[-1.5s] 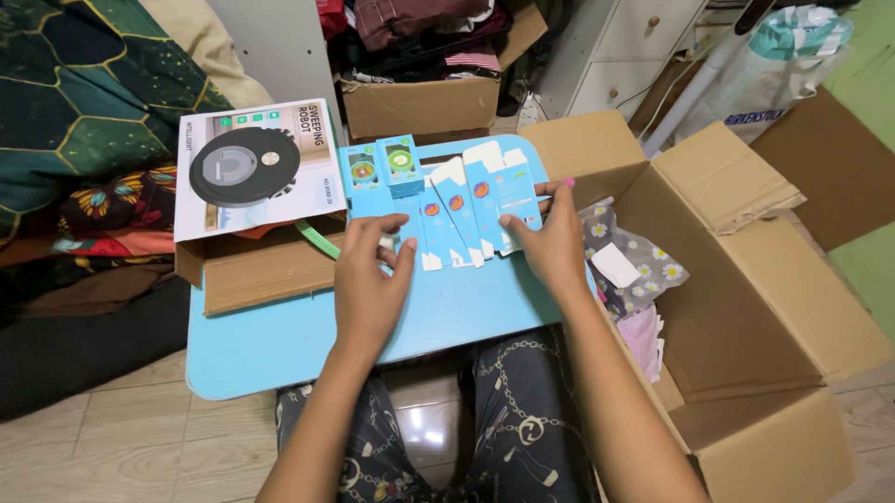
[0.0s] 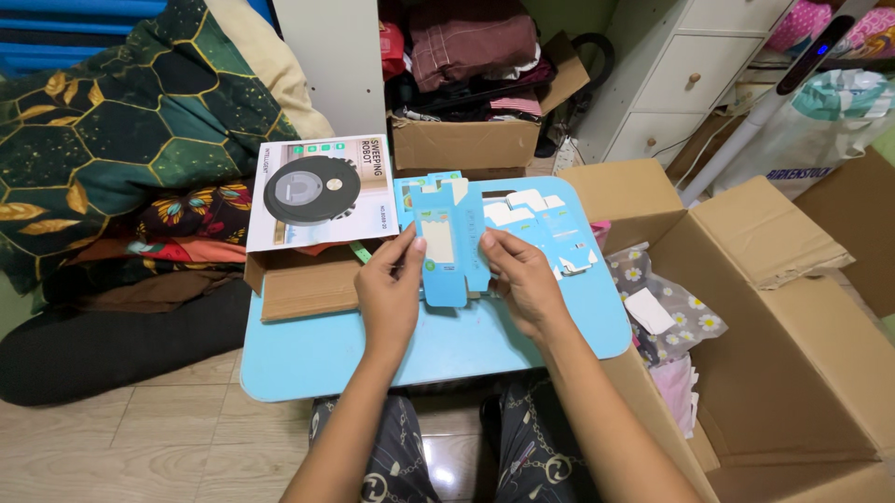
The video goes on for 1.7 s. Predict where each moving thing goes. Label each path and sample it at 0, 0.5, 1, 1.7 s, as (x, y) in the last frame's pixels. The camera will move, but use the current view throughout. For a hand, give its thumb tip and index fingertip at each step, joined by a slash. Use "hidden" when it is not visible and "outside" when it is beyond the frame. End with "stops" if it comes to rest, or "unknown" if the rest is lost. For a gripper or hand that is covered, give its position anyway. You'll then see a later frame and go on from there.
light blue flattened carton: (450, 246) (446, 258) (415, 250) (429, 255)
left hand: (422, 245)/(416, 226) (422, 242)/(457, 234) (396, 236)/(439, 228) (426, 241)/(431, 209)
right hand: (487, 237)/(470, 234) (467, 254)/(475, 244) (448, 299)/(447, 237) (467, 268)/(463, 254)

